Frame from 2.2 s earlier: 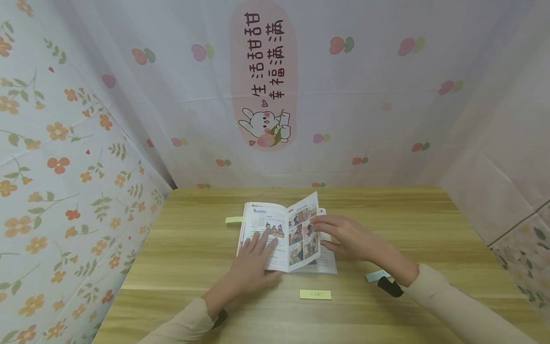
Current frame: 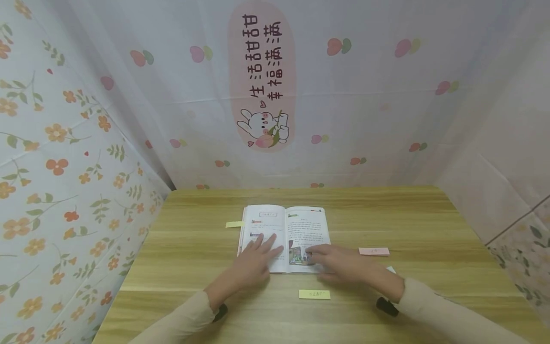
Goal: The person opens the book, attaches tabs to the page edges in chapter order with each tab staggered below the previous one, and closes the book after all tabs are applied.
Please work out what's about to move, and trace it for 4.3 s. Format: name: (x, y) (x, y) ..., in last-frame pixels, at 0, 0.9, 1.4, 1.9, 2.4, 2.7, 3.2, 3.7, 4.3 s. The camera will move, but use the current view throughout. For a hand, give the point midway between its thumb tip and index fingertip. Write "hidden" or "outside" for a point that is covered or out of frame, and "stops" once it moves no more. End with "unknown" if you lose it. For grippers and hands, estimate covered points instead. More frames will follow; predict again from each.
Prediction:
left hand: (276, 258) (289, 252) (288, 246) (288, 222) stops
right hand: (316, 271) (301, 263) (296, 259) (299, 259) stops

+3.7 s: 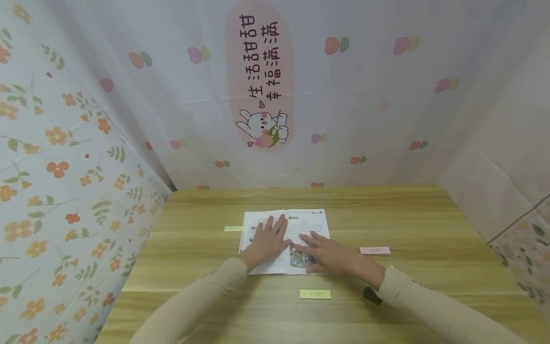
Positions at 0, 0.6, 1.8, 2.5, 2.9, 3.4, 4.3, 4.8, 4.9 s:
pink sticky tab pad: (375, 250) (375, 250) (375, 250) (374, 250) (374, 250) (374, 250) (370, 247) (363, 245) (360, 244)

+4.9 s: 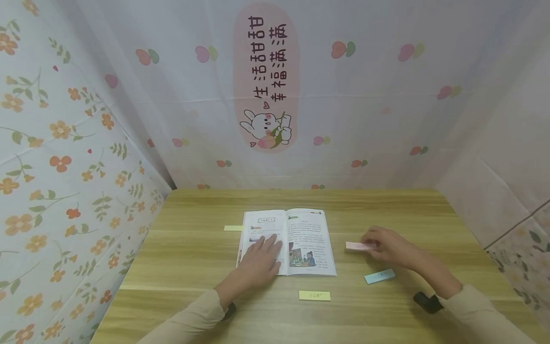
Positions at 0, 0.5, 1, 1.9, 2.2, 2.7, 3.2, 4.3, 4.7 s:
pink sticky tab pad: (361, 247) (347, 244) (338, 244) (326, 245) (323, 245) (316, 248) (314, 252) stops
right hand: (369, 250) (356, 247) (346, 248) (333, 249) (329, 250) (325, 254) (323, 257) stops

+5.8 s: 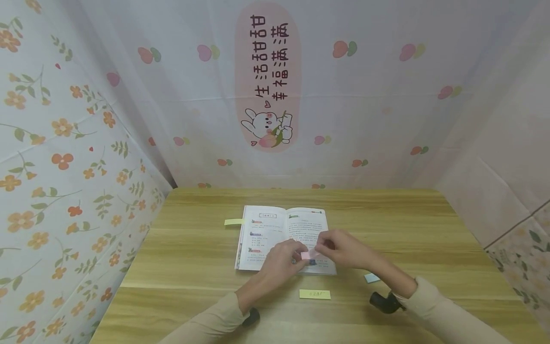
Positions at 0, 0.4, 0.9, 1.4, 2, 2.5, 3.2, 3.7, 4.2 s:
pink sticky tab pad: (310, 255) (309, 256) (309, 256) (308, 258) (310, 259) (312, 259) (313, 261) (311, 275) (302, 290)
single pink sticky tab: (314, 251) (312, 251) (311, 252) (311, 255) (314, 257) (315, 257) (323, 242) (331, 238) (333, 238)
left hand: (311, 259) (312, 260) (312, 260) (311, 262) (312, 263) (314, 263) (308, 265) (305, 279) (296, 294)
right hand: (321, 253) (317, 255) (314, 256) (318, 257) (323, 260) (323, 259) (334, 244) (343, 239) (346, 240)

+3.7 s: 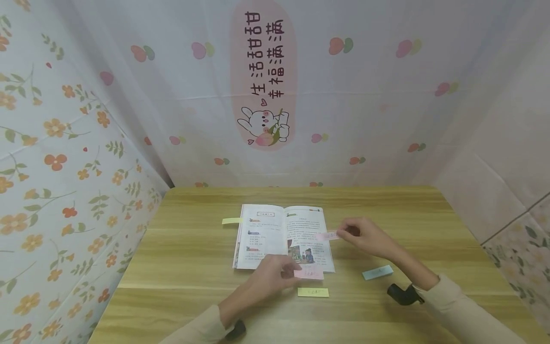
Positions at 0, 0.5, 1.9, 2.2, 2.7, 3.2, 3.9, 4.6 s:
pink sticky tab pad: (308, 273) (300, 289) (295, 300) stops
left hand: (303, 278) (295, 292) (304, 269) (309, 254) (314, 243) (316, 241) (317, 233) (320, 226)

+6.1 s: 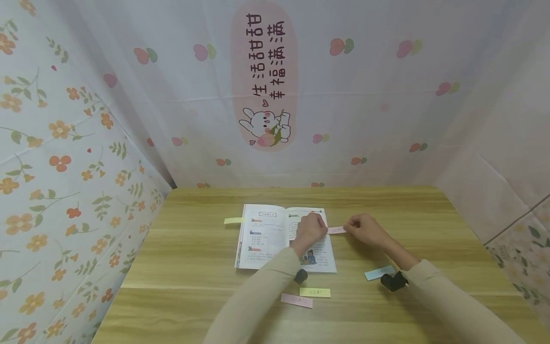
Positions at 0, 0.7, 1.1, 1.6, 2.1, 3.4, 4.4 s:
left hand: (328, 231) (326, 235) (324, 233) (327, 234) (326, 234) (294, 253) (270, 261)
right hand: (349, 230) (349, 231) (349, 232) (349, 232) (349, 232) (324, 255) unknown

